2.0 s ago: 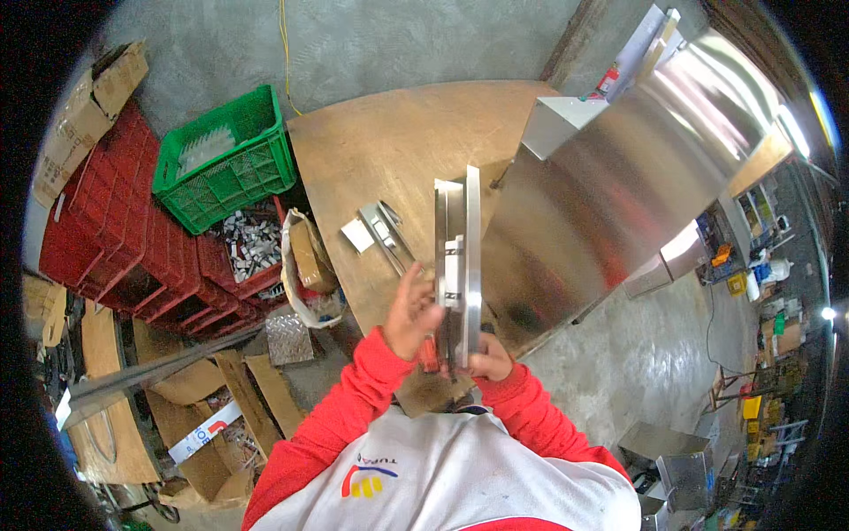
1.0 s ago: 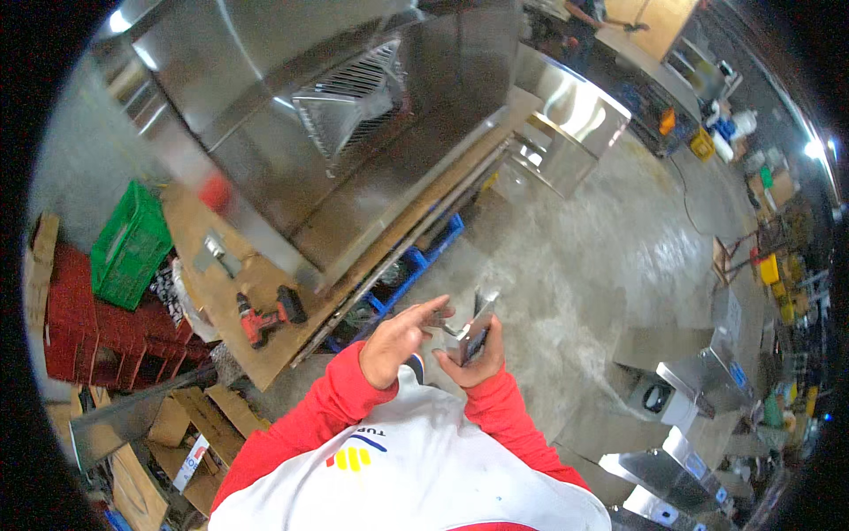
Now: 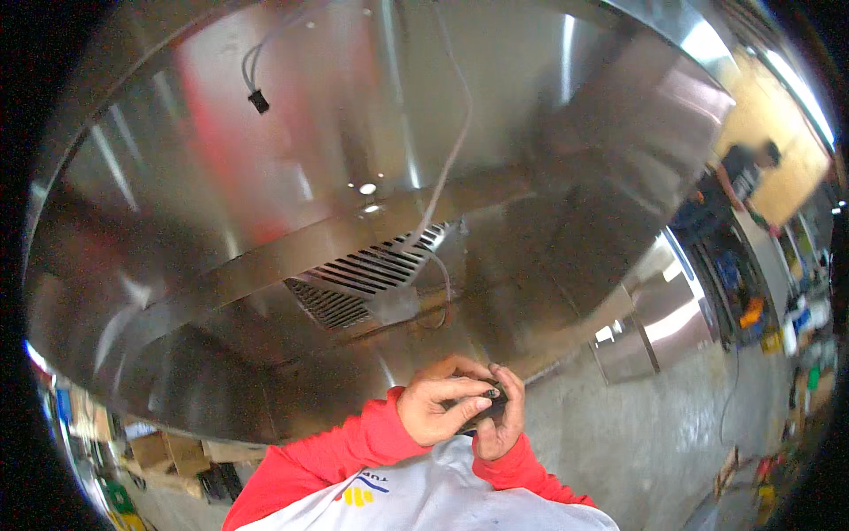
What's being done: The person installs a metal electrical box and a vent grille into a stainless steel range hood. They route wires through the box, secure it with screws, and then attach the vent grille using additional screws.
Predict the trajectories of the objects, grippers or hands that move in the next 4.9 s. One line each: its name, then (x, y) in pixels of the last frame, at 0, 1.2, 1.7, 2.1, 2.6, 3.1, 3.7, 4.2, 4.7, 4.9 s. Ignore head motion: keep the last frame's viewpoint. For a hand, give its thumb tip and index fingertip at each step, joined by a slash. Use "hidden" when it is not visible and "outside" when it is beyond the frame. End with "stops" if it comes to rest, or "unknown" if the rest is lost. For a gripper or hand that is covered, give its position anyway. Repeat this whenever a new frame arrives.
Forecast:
stainless steel channel-shaped electrical box with blue label: (486, 409) (492, 377) (510, 378) (433, 359) (352, 278) (364, 257) (363, 251) (366, 246) (363, 241) (359, 240)
white wire pair with black connector: (251, 73) (251, 73) (251, 73) (283, 98) (339, 144) (337, 147) (323, 148) (321, 144) (315, 143) (313, 141)
left hand: (483, 407)/(492, 393) (417, 325)/(403, 311) (437, 324)/(417, 304) (244, 108)/(284, 109) (307, 166)/(348, 175) (307, 176)/(359, 171) (297, 178)/(356, 175) (308, 169)/(358, 169) (317, 166)/(348, 166) (320, 169)/(344, 165)
right hand: (471, 422)/(499, 373) (502, 348)/(490, 351) (515, 349)/(500, 354) (437, 318)/(409, 314) (365, 229)/(359, 199) (386, 223)/(375, 191) (372, 227)/(372, 190) (369, 223)/(369, 214) (361, 214)/(364, 195) (360, 211)/(364, 196)

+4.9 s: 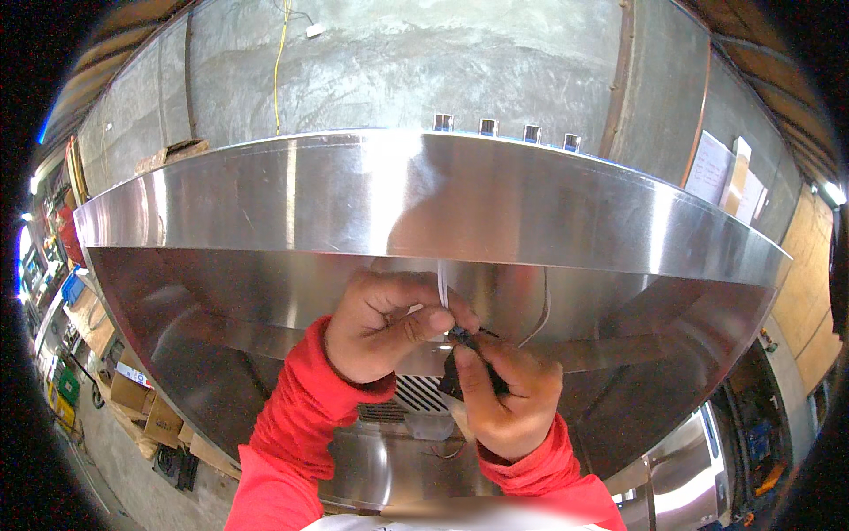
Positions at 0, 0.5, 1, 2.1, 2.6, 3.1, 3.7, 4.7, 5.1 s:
stainless steel channel-shaped electrical box with blue label: (452, 377) (444, 373) (436, 377) (442, 478) (389, 430) (387, 410) (441, 411) (485, 425) (473, 403)
long grey power cable with red wire ends: (537, 329) (537, 329) (537, 329) (537, 329) (503, 359) (505, 392) (600, 385) (571, 366) (564, 363)
white wire pair with black connector: (443, 288) (441, 288) (441, 286) (511, 254) stops
left hand: (446, 318)/(463, 320) (440, 318)/(467, 320) (439, 315)/(466, 324) (431, 434)/(418, 388) (354, 377)/(373, 353) (362, 363)/(375, 343) (416, 352)/(437, 347) (465, 359)/(463, 351) (461, 338)/(458, 341)
right hand: (460, 356)/(468, 346) (455, 349)/(462, 351) (454, 348)/(454, 342) (521, 402)/(544, 368) (479, 343)/(475, 351) (467, 419)/(467, 411) (537, 347)/(523, 333) (506, 391)/(507, 361) (500, 378)/(500, 355)

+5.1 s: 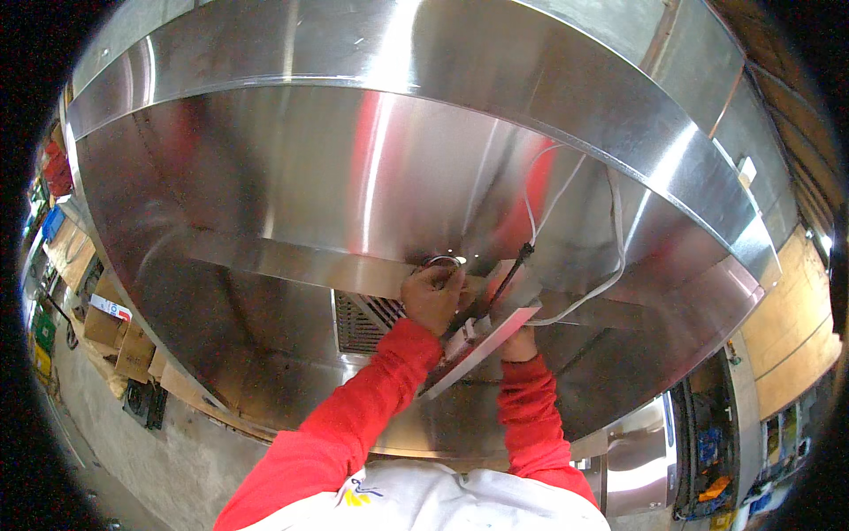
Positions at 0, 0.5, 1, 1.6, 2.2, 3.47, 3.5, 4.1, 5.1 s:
stainless steel channel-shaped electrical box with blue label: (486, 335) (477, 317) stops
long grey power cable with red wire ends: (570, 309) (558, 319) (498, 295) (432, 349) (554, 290) (469, 309) (470, 309) (468, 274) (468, 279)
left hand: (461, 272)/(457, 276) (431, 283)/(442, 283) (417, 412)/(420, 396) (350, 363)/(363, 364) (473, 307)/(461, 308) (481, 271)/(492, 278) (481, 269)/(493, 276) (448, 297)/(464, 293) (485, 279)/(484, 298)
right hand: (491, 321)/(493, 297) (509, 338)/(497, 330) (413, 404)/(412, 381) (365, 387)/(361, 374) (465, 354)/(464, 346) (482, 303)/(484, 297) (483, 300)/(485, 295) (477, 268)/(478, 271) (478, 318)/(486, 296)

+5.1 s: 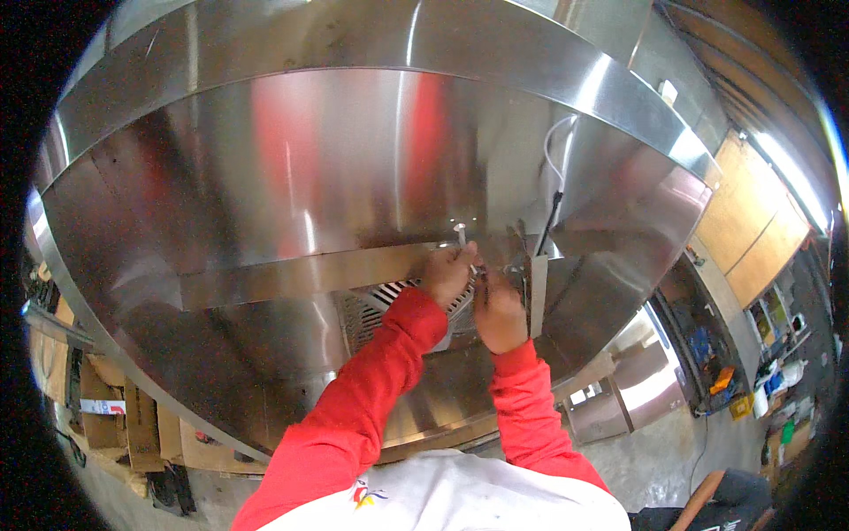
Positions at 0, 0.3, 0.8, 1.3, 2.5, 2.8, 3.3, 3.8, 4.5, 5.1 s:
stainless steel channel-shaped electrical box with blue label: (535, 285) (517, 296) (520, 296) (504, 286) (482, 281) (480, 280) (524, 313) (494, 244) (513, 190) (498, 177)
long grey power cable with red wire ends: (464, 247) (545, 274) (451, 247) (529, 265) (450, 234) (481, 203) (483, 213) (507, 183) stops
left hand: (474, 244)/(476, 261) (462, 252)/(468, 259) (453, 252)/(454, 258) (439, 244)/(442, 248) (441, 239)/(447, 246) (464, 274)/(452, 266) (530, 318)/(509, 286) (485, 238)/(461, 219) (484, 120)/(479, 120) (463, 96)/(462, 83)
right hand: (481, 279)/(482, 258) (459, 273)/(459, 256) (462, 289)/(470, 265) (441, 304)/(444, 279) (457, 257)/(457, 244) (452, 256)/(451, 245) (453, 256)/(450, 243) (463, 291)/(504, 239) (469, 225)/(534, 182) (448, 212)/(514, 174)

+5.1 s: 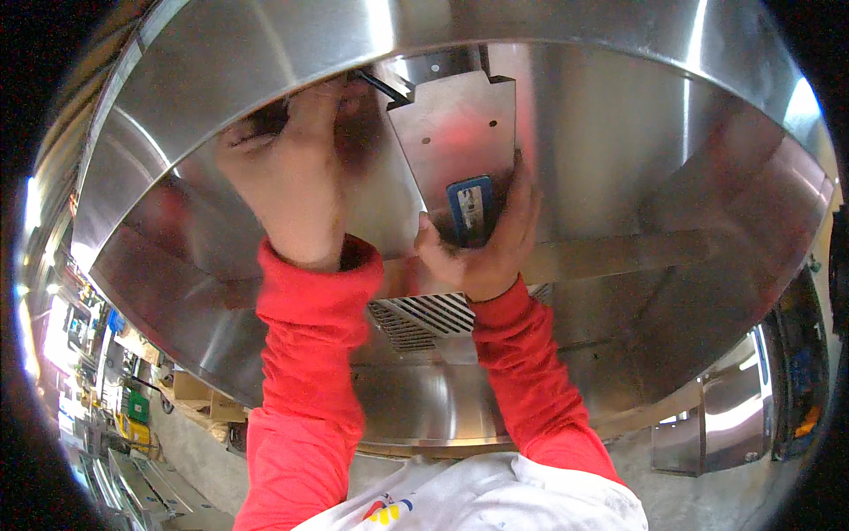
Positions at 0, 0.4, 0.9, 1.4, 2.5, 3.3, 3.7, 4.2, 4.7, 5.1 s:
stainless steel channel-shaped electrical box with blue label: (462, 173) (450, 158) (455, 141) (488, 177) (388, 136) (409, 168) (421, 208) (503, 220) (492, 209) (490, 224)
white wire pair with black connector: hidden (333, 52) (325, 42) (332, 68) (335, 20) (337, 101) (330, 130) (425, 170) hidden hidden
left hand: (336, 83)/(335, 66) (322, 71)/(316, 38) (331, 65)/(327, 46) (326, 86)/(316, 59) (255, 50)/(313, 18) (295, 99)/(307, 61) (299, 113)/(305, 92) (368, 142)/(368, 121) (407, 131)/(405, 100) (408, 171)/(417, 140)
right hand: (422, 223)/(517, 157) (412, 211)/(513, 144) (408, 201)/(517, 143) (418, 228)/(542, 182) (396, 196)/(466, 137) (402, 208)/(484, 153) (394, 250)/(489, 187) (441, 270)/(547, 202) (441, 252)/(553, 181) (438, 250)/(543, 193)

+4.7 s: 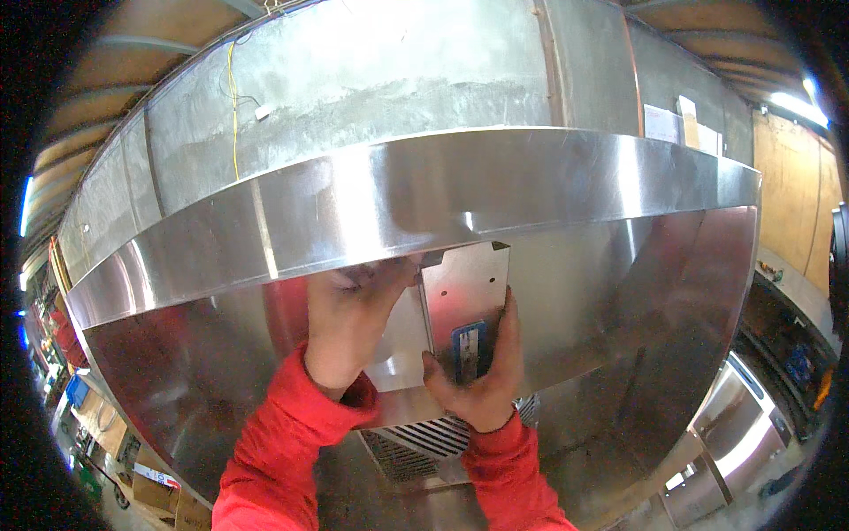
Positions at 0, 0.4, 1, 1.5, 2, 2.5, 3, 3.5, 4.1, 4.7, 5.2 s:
stainless steel channel-shaped electrical box with blue label: (467, 319) (466, 331) (469, 351) (476, 334) (506, 346) (542, 361) (531, 345) (502, 329) (509, 256) (479, 214) (478, 219)
white wire pair with black connector: hidden hidden hidden hidden (484, 260) (484, 260) (484, 260) (440, 273) (327, 79) stops
left hand: (411, 256)/(408, 235) (404, 292)/(410, 268) (418, 325)/(414, 288) (408, 300)/(412, 289) (376, 355)/(378, 337) (397, 404)/(401, 392) (402, 401)/(403, 389) (439, 305)/(415, 264) (474, 266)/(448, 200) (421, 400)/(426, 375) (456, 430)/(466, 416)
right hand: (429, 359)/(510, 290) (425, 359)/(503, 300) (430, 368)/(488, 300) (437, 367)/(506, 298) (494, 367)/(531, 294) (540, 374)/(571, 293) (502, 363)/(554, 314) (458, 364)/(508, 319) (456, 312)/(506, 261) (449, 209)/(510, 143) (444, 222)/(512, 157)

